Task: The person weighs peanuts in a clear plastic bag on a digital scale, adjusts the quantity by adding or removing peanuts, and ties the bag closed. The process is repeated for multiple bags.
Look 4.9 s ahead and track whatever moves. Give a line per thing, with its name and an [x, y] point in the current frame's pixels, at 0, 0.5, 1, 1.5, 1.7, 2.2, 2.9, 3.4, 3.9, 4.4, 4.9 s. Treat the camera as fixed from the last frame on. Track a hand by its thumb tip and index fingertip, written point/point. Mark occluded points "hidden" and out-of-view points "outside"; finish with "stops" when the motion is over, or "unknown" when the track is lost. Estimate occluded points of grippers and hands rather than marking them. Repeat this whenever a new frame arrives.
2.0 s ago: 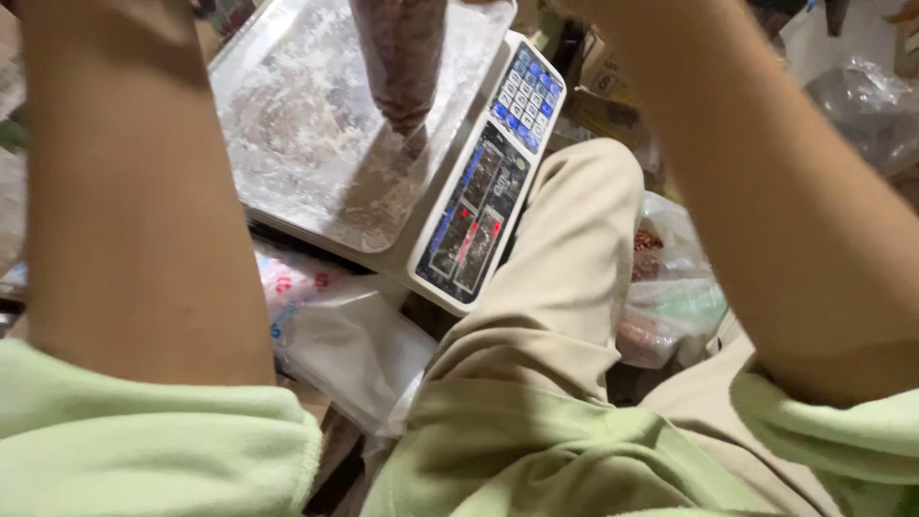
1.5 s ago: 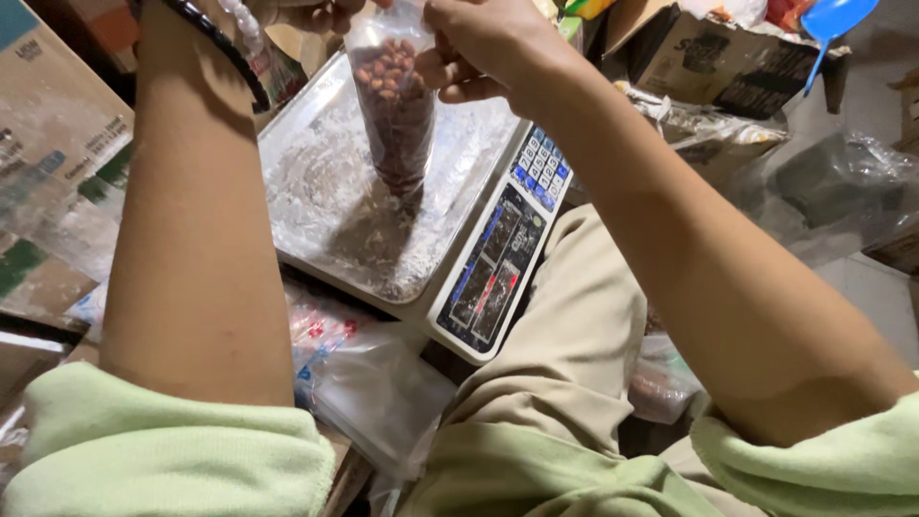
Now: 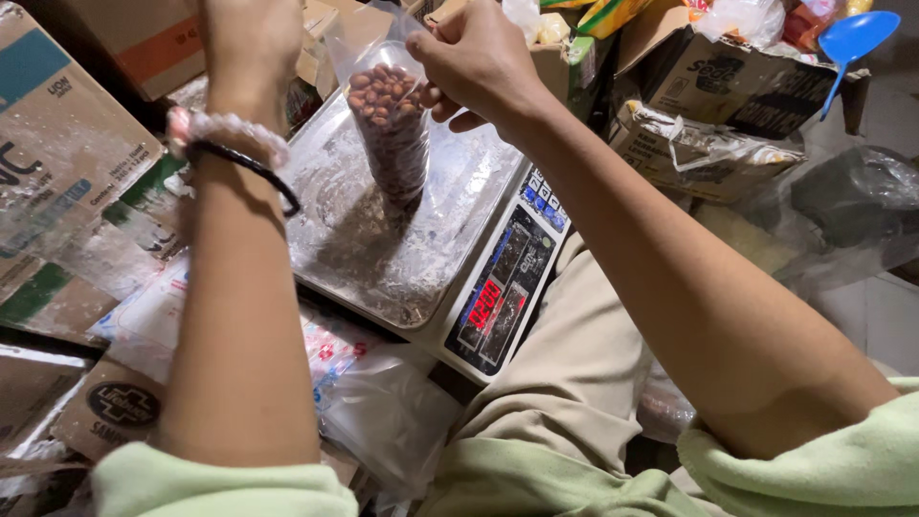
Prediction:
clear plastic bag of peanuts: [389, 122] [382, 120] [384, 123] [383, 131] [384, 130] [372, 129] [371, 122] [383, 125] [399, 137] [410, 137] [411, 143]
left hand: outside [287, 53]/[358, 75] [297, 56]/[374, 82] [315, 59]/[387, 97] [307, 62]/[387, 88] [263, 58]/[346, 67] [251, 56]/[333, 68] [422, 166]/[366, 99] [388, 106]/[379, 91] [395, 161]/[401, 166] [398, 178]/[395, 183]
right hand: [415, 33]/[424, 64] outside/[442, 68] [414, 169]/[412, 98] [412, 156]/[410, 110] [411, 156]/[411, 110] [413, 168]/[422, 92] [404, 138]/[416, 50] [400, 69]/[407, 67] [420, 135]/[422, 141] [437, 183]/[429, 178] [458, 210]/[440, 205]

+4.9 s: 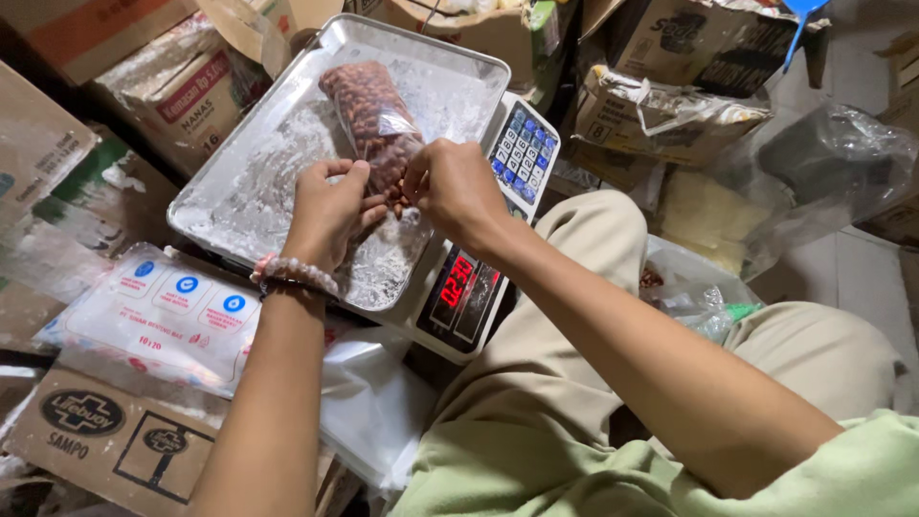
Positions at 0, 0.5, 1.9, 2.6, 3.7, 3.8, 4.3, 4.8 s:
left hand: [362, 163]/[360, 168] [349, 162]/[337, 158] [543, 135]/[551, 127] [693, 224]/[698, 217] [635, 278]/[626, 262] [630, 281]/[619, 272] [624, 283]/[613, 273] [621, 284]/[615, 278]
right hand: [427, 194]/[407, 190] [442, 178]/[430, 171] [543, 160]/[540, 147] [685, 235]/[683, 223] [579, 294]/[577, 286] [576, 296]/[571, 288] [587, 297]/[591, 294] [592, 295]/[594, 301]

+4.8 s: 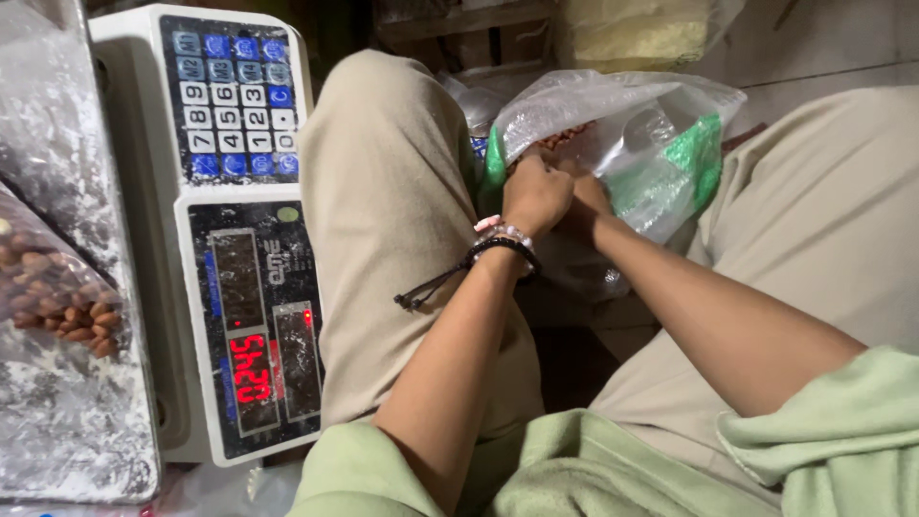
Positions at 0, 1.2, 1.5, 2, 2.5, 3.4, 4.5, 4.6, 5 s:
small handful of peanuts: hidden [553, 208] [472, 228] outside outside outside outside stops
left hand: [556, 174]/[551, 159] [512, 132]/[560, 151] [431, 122]/[495, 137] [74, 290]/[100, 277] [38, 415]/[86, 355] [29, 424]/[94, 358] outside outside [28, 465]/outside
right hand: [541, 183]/[550, 183] [550, 162]/[540, 169] [478, 134]/[461, 144] [33, 317]/[68, 314] [23, 369]/[60, 373] [25, 396]/[28, 386] outside/[36, 353] outside/[36, 355] [70, 379]/[63, 323]

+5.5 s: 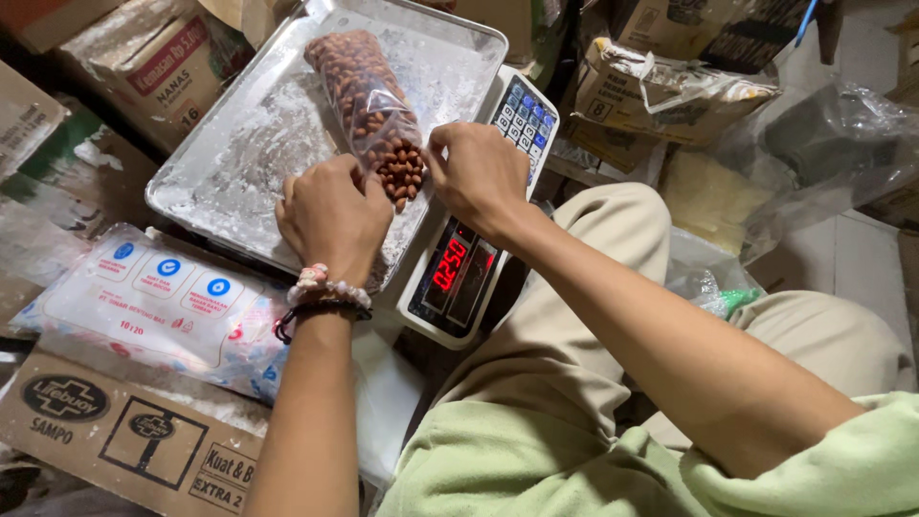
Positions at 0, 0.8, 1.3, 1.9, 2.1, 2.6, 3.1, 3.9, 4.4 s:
clear plastic bag of peanuts: [368, 106] [348, 27] [352, 69] [349, 57] [349, 60] [346, 58] [348, 63] stops
left hand: [377, 176]/[365, 183] outside unknown
right hand: [425, 151]/[434, 155] outside outside [371, 135]/[366, 123] [380, 214]/[374, 185] [388, 201]/[377, 202] [380, 200]/[373, 199] outside outside

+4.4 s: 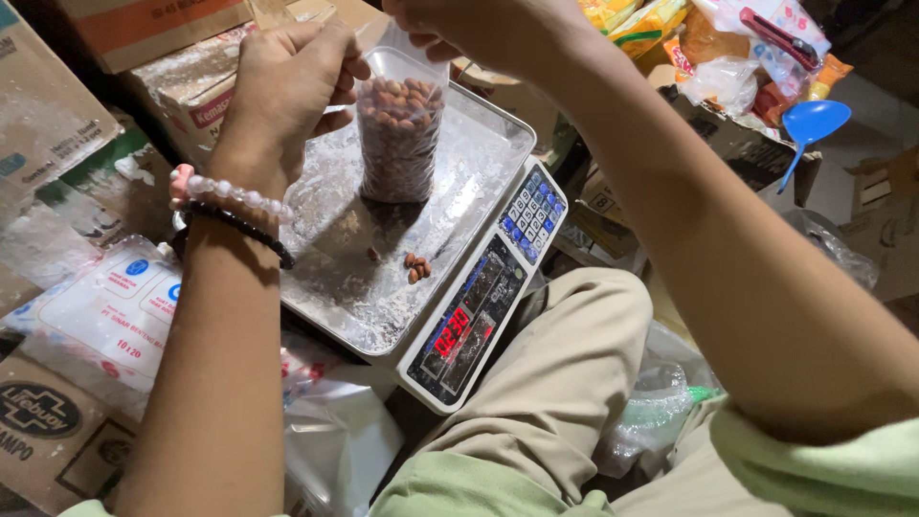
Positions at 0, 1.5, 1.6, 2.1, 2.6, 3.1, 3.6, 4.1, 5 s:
clear plastic bag of peanuts: [399, 129] [396, 123] [397, 123] [404, 118] [402, 119] [403, 121] [405, 109] [402, 121] [409, 131]
small handful of peanuts: [416, 267] [418, 135] [418, 69] hidden hidden hidden hidden hidden hidden
left hand: [348, 26]/[362, 68] [340, 30]/[352, 65] [341, 30]/[353, 64] [349, 17]/[367, 42] [350, 26]/[357, 49] [349, 36]/[355, 57] [348, 32]/[355, 53] [346, 32]/[355, 57] [371, 34]/[376, 82]
right hand: [400, 25]/[399, 21] [417, 143]/[411, 131] [417, 70]/[412, 63] [400, 42]/[395, 35] [391, 40]/[400, 33] [378, 250]/[370, 254] [373, 217]/[368, 218] [410, 5]/outside [436, 49]/[464, 68]

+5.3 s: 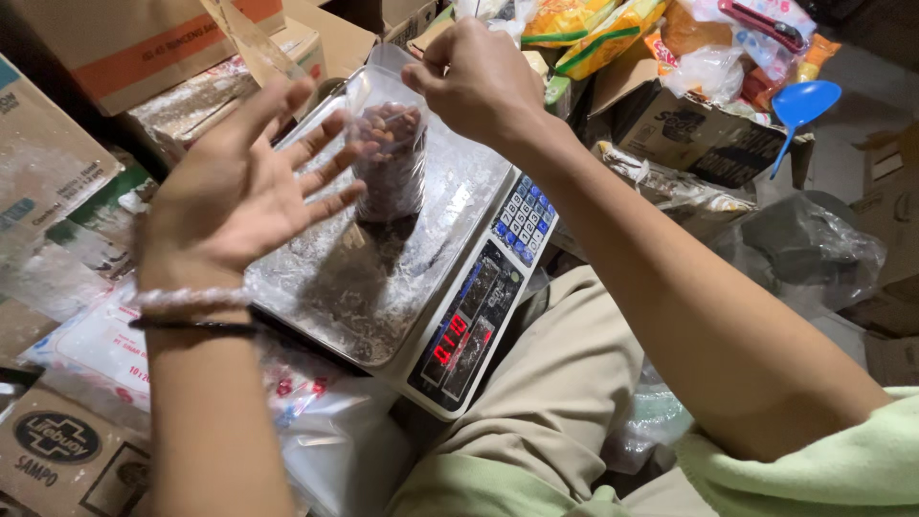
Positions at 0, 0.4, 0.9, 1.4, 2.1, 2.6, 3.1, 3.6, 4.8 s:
clear plastic bag of peanuts: [388, 149] [381, 149] [391, 156] [392, 165] [396, 175] stops
left hand: [283, 84]/[315, 79] [408, 205]/[300, 64] [422, 124]/[413, 113] [420, 139]/[418, 117] [425, 144]/[433, 123] [428, 142]/[434, 127] [415, 137]/[422, 137] [405, 127]/[410, 135] [433, 119]/[424, 128]
right hand: [406, 72]/[434, 99] [400, 73]/[436, 96] [391, 110]/[438, 113] [400, 112]/[432, 143] [416, 109]/[447, 160] [410, 112]/[455, 157] [370, 132]/[407, 114] [368, 137]/[405, 139] [378, 138]/[404, 145]

